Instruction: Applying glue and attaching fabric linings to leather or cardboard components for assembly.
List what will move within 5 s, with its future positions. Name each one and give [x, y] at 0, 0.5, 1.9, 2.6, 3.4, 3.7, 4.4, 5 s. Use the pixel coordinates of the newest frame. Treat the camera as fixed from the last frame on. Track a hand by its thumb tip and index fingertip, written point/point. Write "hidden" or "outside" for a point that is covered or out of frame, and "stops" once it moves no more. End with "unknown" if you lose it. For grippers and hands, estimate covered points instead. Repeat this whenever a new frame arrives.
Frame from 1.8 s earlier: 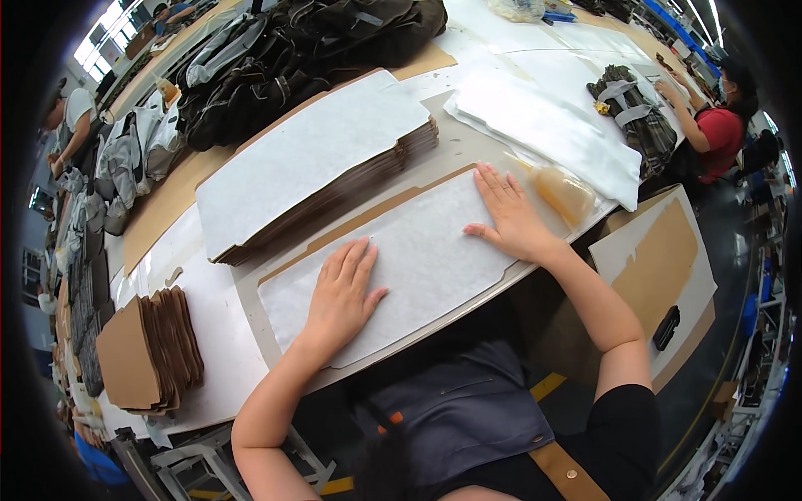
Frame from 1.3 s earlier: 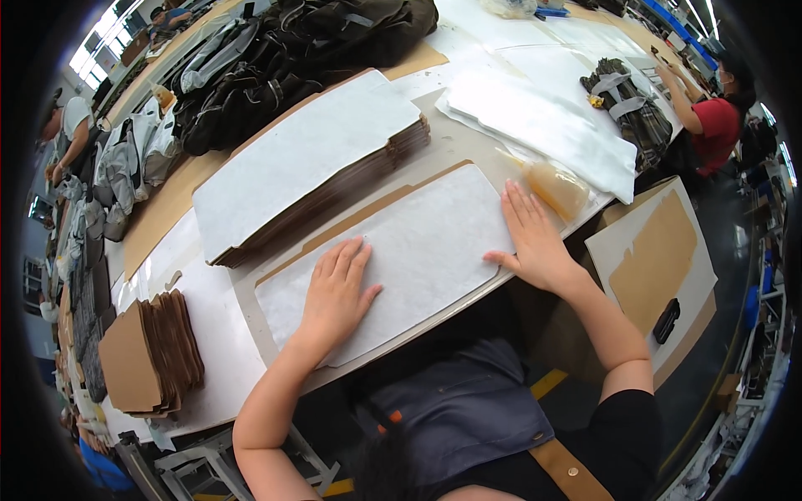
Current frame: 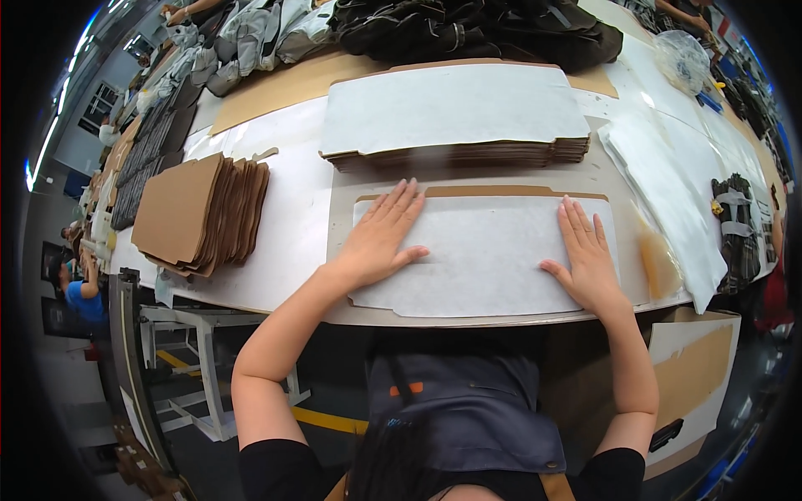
brown panel with white lining: [482, 252] [482, 252] [482, 252] [482, 252] [479, 242] [487, 249] [482, 263] [454, 83]
left hand: [431, 251]/[427, 195] [396, 223]/[386, 176] [330, 266]/[328, 230] [339, 249]/[349, 222] [338, 243]/[340, 222] [341, 238]/[331, 211] [334, 245]/[336, 253] [294, 96]/[303, 106]
right hand: [542, 263]/[565, 206] [528, 256]/[559, 196] [608, 247]/[618, 238] [607, 228]/[619, 213] [579, 198]/[580, 190] [601, 216]/[605, 208] [600, 265]/[604, 254] [589, 93]/[589, 104]

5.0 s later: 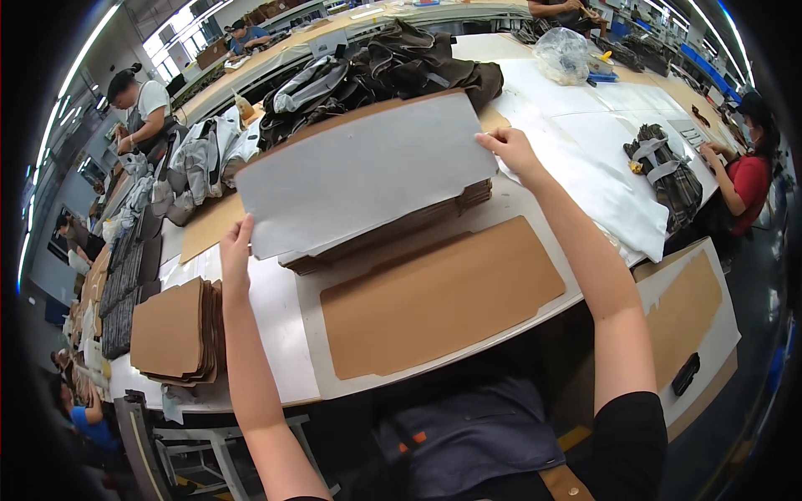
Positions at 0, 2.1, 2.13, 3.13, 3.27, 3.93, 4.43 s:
brown panel with white lining: [370, 173] [382, 192] stops
left hand: [249, 216]/[257, 224] [294, 268]/[265, 252] [299, 265]/[269, 246] [252, 267]/[257, 259] stops
right hand: [478, 137]/[483, 145] [536, 228]/[554, 187] [550, 235]/[568, 197] [606, 241]/[619, 221] [597, 240]/[616, 218] stops

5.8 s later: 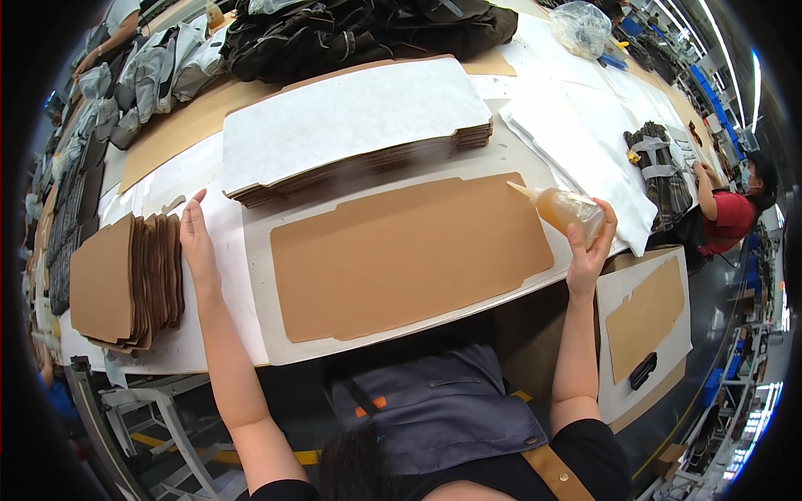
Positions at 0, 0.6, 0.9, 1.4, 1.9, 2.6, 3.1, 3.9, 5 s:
glue squeeze bottle: [566, 213] [520, 220] [484, 225] [415, 236] [351, 245] [323, 205] [326, 199] [352, 281] [579, 149]
right hand: [572, 225]/[595, 200] [522, 235]/[550, 201] [485, 241]/[511, 203] [420, 255]/[434, 213] [362, 267]/[361, 223] [336, 219]/[343, 149] [340, 207]/[334, 148] [374, 288]/[362, 209] [599, 141]/[592, 128]

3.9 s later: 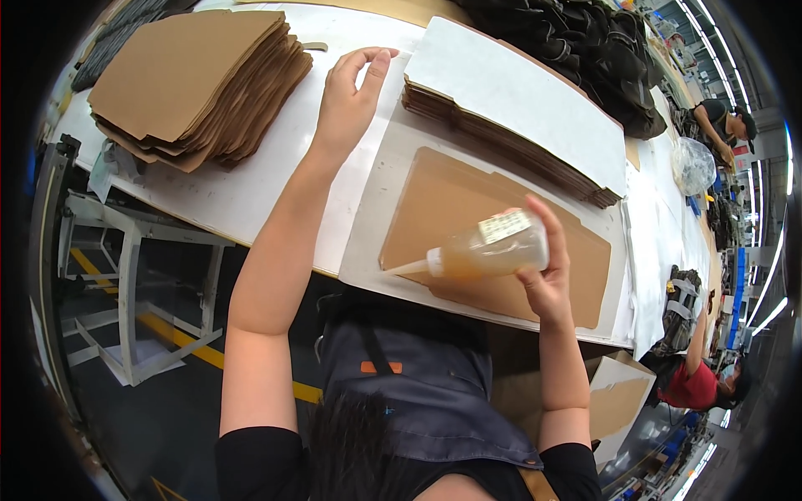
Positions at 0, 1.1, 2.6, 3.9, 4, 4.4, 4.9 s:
glue squeeze bottle: [491, 248] [655, 259] [634, 346] [596, 377] [594, 378] [579, 380] [550, 374]
left hand: [391, 52]/[399, 52] [350, 61]/[361, 63] [351, 60]/[360, 62] [350, 59]/[356, 59] [352, 59]/[357, 59] [354, 59]/[362, 61] [360, 59]/[370, 60]
right hand: [520, 269]/[538, 196] [673, 266]/[670, 252] [655, 356]/[651, 336] [603, 392]/[619, 384] [600, 394]/[617, 385] [578, 400]/[604, 387] [538, 401]/[582, 380]

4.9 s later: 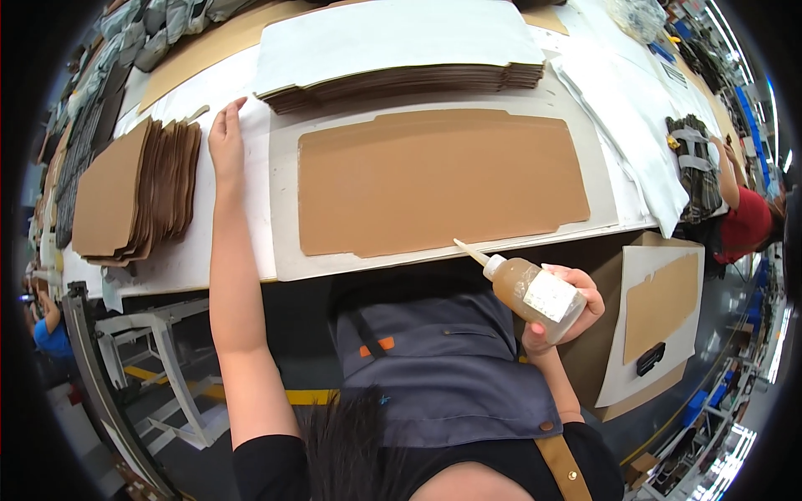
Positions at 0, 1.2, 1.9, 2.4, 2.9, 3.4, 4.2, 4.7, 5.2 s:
glue squeeze bottle: [534, 294] [580, 290] [510, 301] [456, 302] [424, 294] [374, 286] [642, 198] [613, 169] [620, 171]
right hand: [527, 331]/[583, 286] [589, 309]/[620, 286] [505, 331]/[565, 294] [453, 333]/[518, 290] [428, 327]/[493, 280] [383, 317]/[438, 265] [662, 207]/[650, 193] [612, 184]/[636, 183] [639, 148]/[651, 141]

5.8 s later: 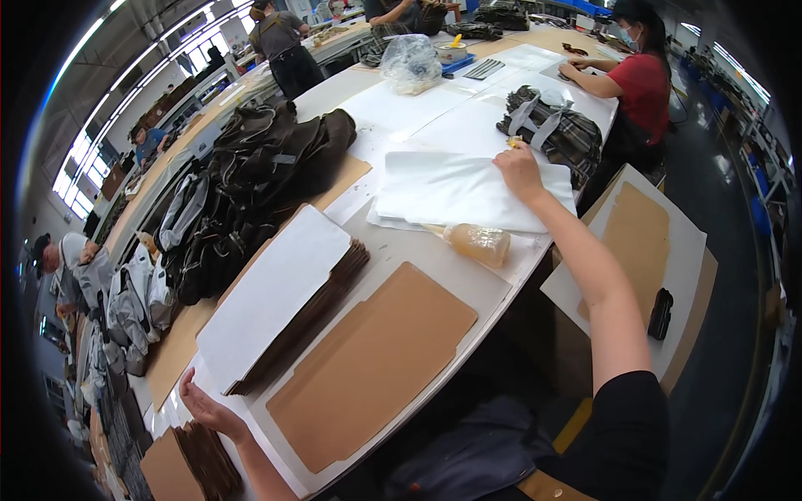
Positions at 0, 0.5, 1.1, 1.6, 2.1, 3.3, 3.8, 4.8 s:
white fabric lining sheet: [470, 188] [477, 186] [477, 191] [472, 190] [472, 190] [463, 193] [353, 294] [350, 373]
left hand: [190, 387]/[191, 372] [441, 204]/[450, 179] [385, 180]/[386, 179] [369, 196]/[375, 194] [360, 197]/[364, 189] [333, 192]/[330, 185] [226, 332]/[228, 325] [276, 418]/[276, 420]
right hand: [492, 162]/[497, 161] [485, 194]/[483, 192] [560, 183]/[562, 177] [570, 205]/[565, 200] [576, 212]/[575, 200] [570, 207]/[571, 194] [495, 209]/[488, 202] [439, 278]/[434, 271]

